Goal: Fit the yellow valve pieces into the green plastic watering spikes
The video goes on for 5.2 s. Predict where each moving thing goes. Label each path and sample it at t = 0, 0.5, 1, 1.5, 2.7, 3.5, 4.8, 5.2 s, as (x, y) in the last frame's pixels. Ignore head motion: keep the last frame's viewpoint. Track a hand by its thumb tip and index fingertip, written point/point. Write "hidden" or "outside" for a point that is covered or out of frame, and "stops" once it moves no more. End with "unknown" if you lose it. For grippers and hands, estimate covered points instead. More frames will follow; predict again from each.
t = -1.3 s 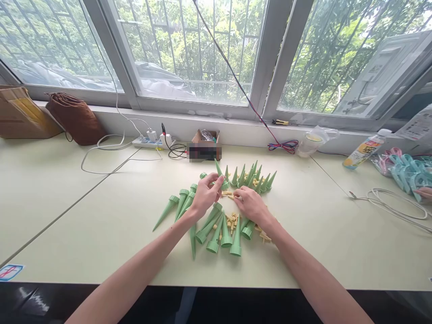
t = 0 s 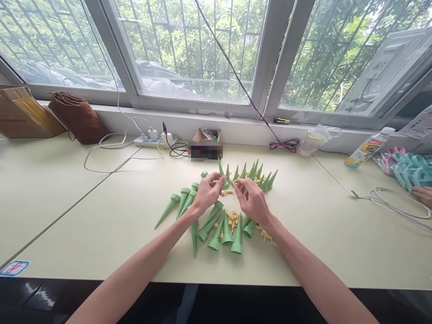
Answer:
right hand: (237, 189)/(233, 184) (236, 190)/(231, 186) (235, 190)/(229, 186) (236, 189)/(229, 186) (238, 186)/(234, 190) stops

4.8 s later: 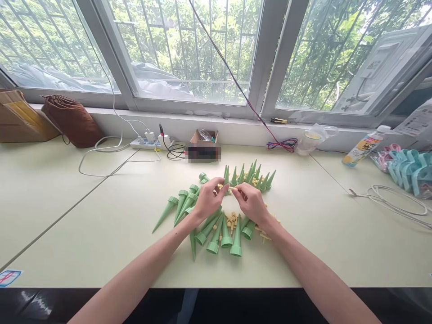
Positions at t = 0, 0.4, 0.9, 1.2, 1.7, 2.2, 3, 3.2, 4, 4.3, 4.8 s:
right hand: (233, 190)/(232, 195) (234, 190)/(232, 195) (234, 190)/(232, 195) (234, 190)/(233, 195) (233, 190)/(232, 195) (234, 190)/(233, 195) (234, 190)/(233, 195) (234, 190)/(233, 196) (235, 189)/(238, 201) (232, 192)/(232, 185) (230, 194)/(230, 189)

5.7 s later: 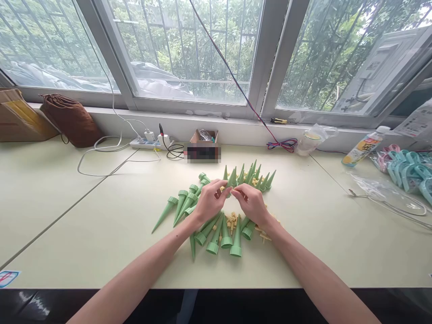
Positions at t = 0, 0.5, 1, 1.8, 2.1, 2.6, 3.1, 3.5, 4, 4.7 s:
right hand: (233, 191)/(233, 196) (233, 191)/(233, 195) (233, 191)/(232, 196) (233, 191)/(233, 196) (234, 190)/(234, 197) (236, 188)/(235, 196) (235, 190)/(232, 182) (234, 191)/(229, 184) stops

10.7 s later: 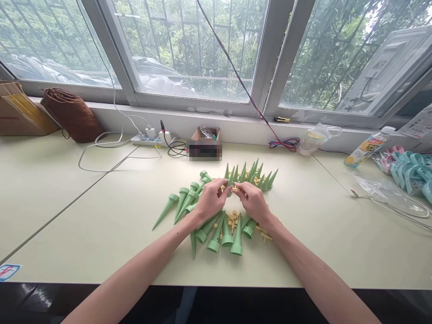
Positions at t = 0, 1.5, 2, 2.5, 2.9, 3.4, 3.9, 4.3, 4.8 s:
right hand: (235, 189)/(232, 186) (235, 189)/(233, 195) (236, 189)/(231, 187) (236, 189)/(231, 188) stops

